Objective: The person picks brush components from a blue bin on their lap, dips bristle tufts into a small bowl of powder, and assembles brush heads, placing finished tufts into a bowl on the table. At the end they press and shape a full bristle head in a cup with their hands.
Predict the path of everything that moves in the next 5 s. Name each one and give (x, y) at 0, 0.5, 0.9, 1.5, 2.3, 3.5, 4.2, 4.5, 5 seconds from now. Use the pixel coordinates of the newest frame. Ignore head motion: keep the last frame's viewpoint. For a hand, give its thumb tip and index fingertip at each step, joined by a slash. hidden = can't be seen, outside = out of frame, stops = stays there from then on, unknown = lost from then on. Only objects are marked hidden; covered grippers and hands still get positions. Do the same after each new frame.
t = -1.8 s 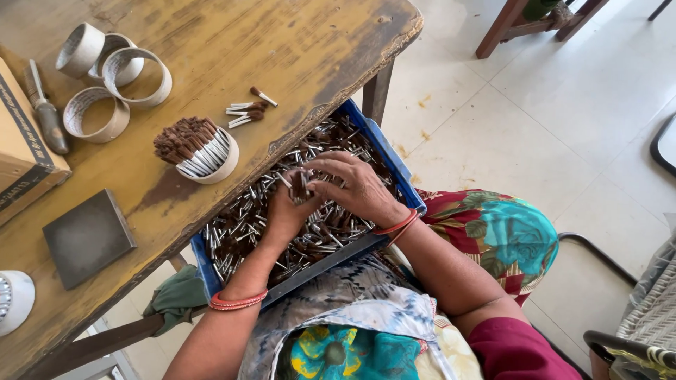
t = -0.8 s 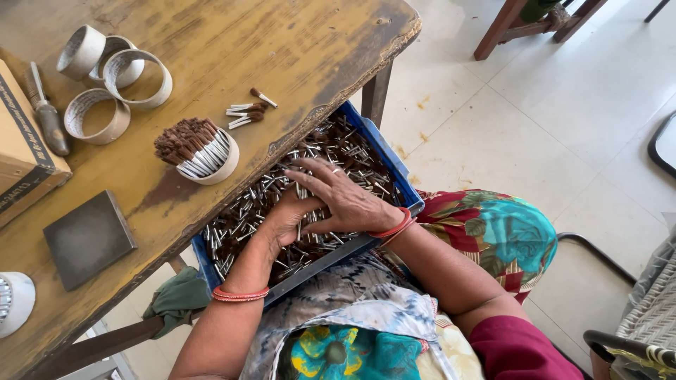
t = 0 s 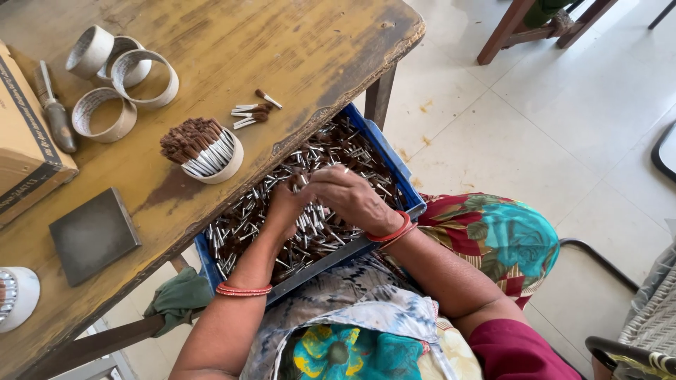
bunch of brown bristle tufts with metal ferrules: (300, 182) (298, 194) (298, 196) (299, 196) (299, 200) (297, 199) (291, 184) (295, 196) (295, 180)
left hand: (318, 188)/(313, 186) (299, 177)/(303, 167) (289, 173)/(294, 168) (296, 167)/(318, 173) (300, 172)/(308, 168) (303, 173)/(310, 172) (309, 184)/(312, 177) (298, 169)/(309, 166) (309, 184)/(314, 179)
right hand: (315, 199)/(306, 188) (315, 202)/(294, 176) (306, 230)/(288, 175) (302, 216)/(299, 197) (308, 200)/(301, 188) (300, 231)/(296, 208) (319, 203)/(298, 190) (305, 209)/(297, 189) (303, 213)/(290, 189)

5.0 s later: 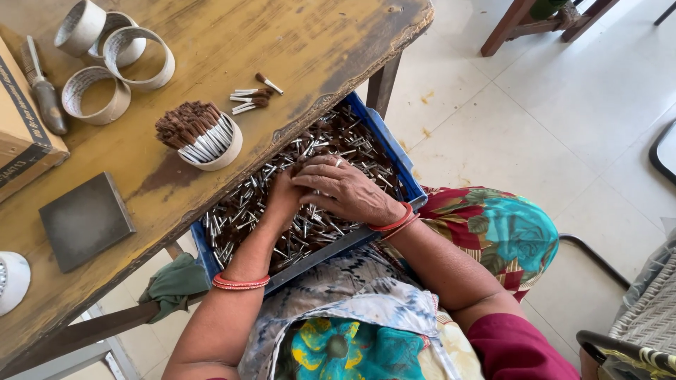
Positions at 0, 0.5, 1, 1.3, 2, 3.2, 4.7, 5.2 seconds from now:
bunch of brown bristle tufts with metal ferrules: (297, 171) (298, 184) (295, 181) (300, 170) (300, 185) (318, 176) (299, 183) (314, 183)
left hand: (311, 176)/(316, 171) (302, 160)/(304, 156) (296, 162)/(300, 157) (325, 180)/(321, 163) (306, 167)/(309, 160) (335, 191)/(317, 142) (298, 165)/(303, 160) (326, 176)/(330, 164)
right hand: (305, 204)/(293, 179) (316, 180)/(308, 167) (316, 178)/(310, 169) (324, 164)/(320, 151) (310, 200)/(304, 189) (325, 171)/(320, 162) (333, 195)/(303, 184) (330, 166)/(329, 158)

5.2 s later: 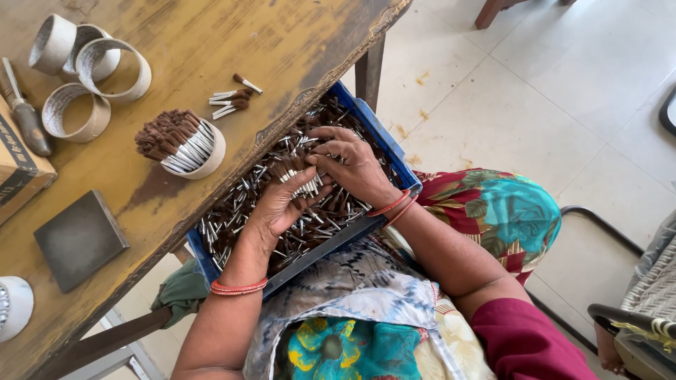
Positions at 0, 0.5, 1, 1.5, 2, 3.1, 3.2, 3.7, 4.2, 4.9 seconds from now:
bunch of brown bristle tufts with metal ferrules: (300, 179) (283, 177) (302, 184) (292, 180) (301, 186) (304, 176) (311, 178) (306, 169) (304, 191) (295, 173)
left hand: (311, 172)/(314, 159) (277, 158)/(285, 155) (318, 177)/(317, 161) (288, 165)/(296, 156) (315, 181)/(309, 150) (324, 183)/(301, 147) (331, 188)/(306, 145) (329, 183)/(312, 155) (319, 188)/(320, 167) (313, 180)/(288, 147)
right hand: (314, 162)/(312, 153) (306, 189)/(300, 183) (313, 164)/(314, 160) (301, 200)/(296, 196) (300, 216)/(284, 151) (304, 171)/(299, 162) (312, 160)/(309, 153) (320, 148)/(318, 143) (303, 212)/(279, 166) (300, 202)/(298, 140)

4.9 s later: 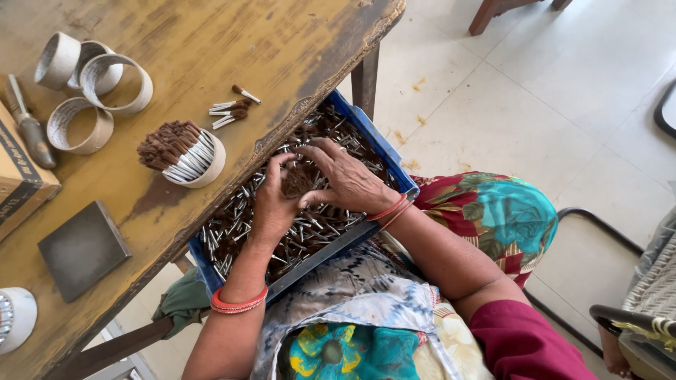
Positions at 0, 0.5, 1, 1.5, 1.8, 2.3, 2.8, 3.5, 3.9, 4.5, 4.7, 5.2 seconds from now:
bunch of brown bristle tufts with metal ferrules: (297, 179) (306, 190) (124, 137) (117, 149) hidden hidden hidden hidden hidden hidden hidden hidden
bunch of brown bristle tufts with metal ferrules: hidden hidden hidden hidden hidden hidden (335, 196) (289, 206) (299, 193) (298, 181) (293, 187) (297, 177)
left hand: (315, 187)/(290, 154) (288, 211)/(273, 172) (185, 166)/(76, 121) (184, 171)/(73, 128) (184, 180)/(129, 156) (323, 191)/(362, 164) (323, 190)/(328, 184) (286, 172)/(299, 175) (319, 201)/(312, 188) (312, 196)/(300, 172) (313, 195)/(309, 176) (313, 193)/(304, 175)
right hand: (302, 208)/(300, 148) (299, 178)/(307, 177) (127, 154)/(134, 139) (131, 178)/(90, 131) (272, 116)/(270, 109) (360, 117)/(354, 123) (351, 126)/(349, 130) (300, 206)/(297, 190) (304, 192)/(299, 181) (296, 198)/(283, 159) (302, 183)/(296, 179) (304, 188)/(300, 152)

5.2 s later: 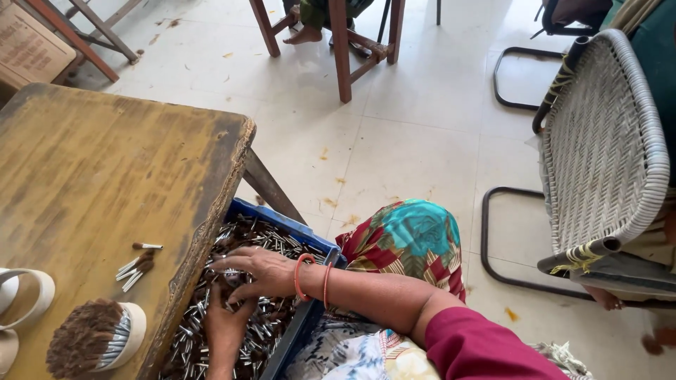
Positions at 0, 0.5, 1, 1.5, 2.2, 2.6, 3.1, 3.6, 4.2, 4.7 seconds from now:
bunch of brown bristle tufts with metal ferrules: (230, 287) (233, 320) (214, 295) (215, 289) (210, 290) (212, 289) (221, 309) (219, 300) (221, 283) (233, 295)
left hand: (252, 293)/(238, 280) (217, 287)/(234, 278) (247, 291)/(237, 280) (240, 287)/(219, 274) (232, 284)/(226, 275) (235, 284)/(233, 283) (242, 296)/(242, 276) (206, 278)/(217, 276) (240, 282)/(242, 275) (216, 277)/(231, 267)
right hand: (231, 299)/(213, 268) (227, 310)/(220, 304) (226, 299)/(211, 300) (213, 289)/(200, 280) (224, 284)/(213, 275) (229, 288)/(221, 286) (232, 329)/(194, 302) (243, 327)/(216, 329) (218, 304)/(201, 270) (234, 292)/(218, 281)

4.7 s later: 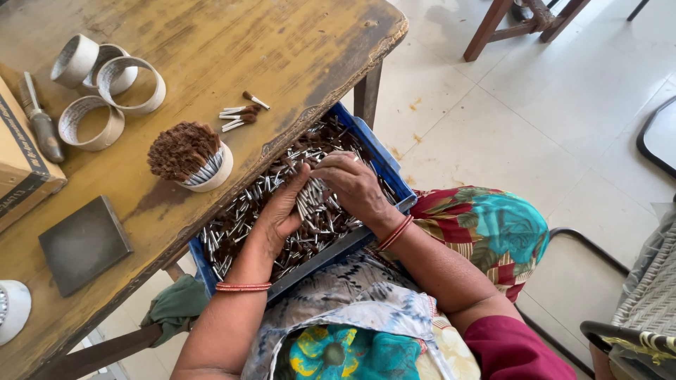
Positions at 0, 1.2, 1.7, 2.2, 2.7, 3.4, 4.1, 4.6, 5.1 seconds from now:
bunch of brown bristle tufts with metal ferrules: (309, 192) (302, 195) (302, 190) (302, 194) (298, 180) (299, 192) (307, 200) (295, 182) (299, 187)
left hand: (304, 169)/(317, 166) (298, 166)/(303, 163) (296, 164)/(311, 174) (324, 198)/(325, 177) (313, 179)/(309, 175) (326, 197)/(319, 167) (326, 195)/(327, 177) (299, 167)/(306, 170) (297, 170)/(306, 166)
right hand: (319, 190)/(312, 172) (312, 195)/(295, 185) (316, 196)/(310, 177) (307, 216)/(288, 171) (316, 182)/(313, 169) (306, 229)/(287, 169) (307, 220)/(288, 176) (311, 216)/(293, 210) (306, 213)/(295, 205)

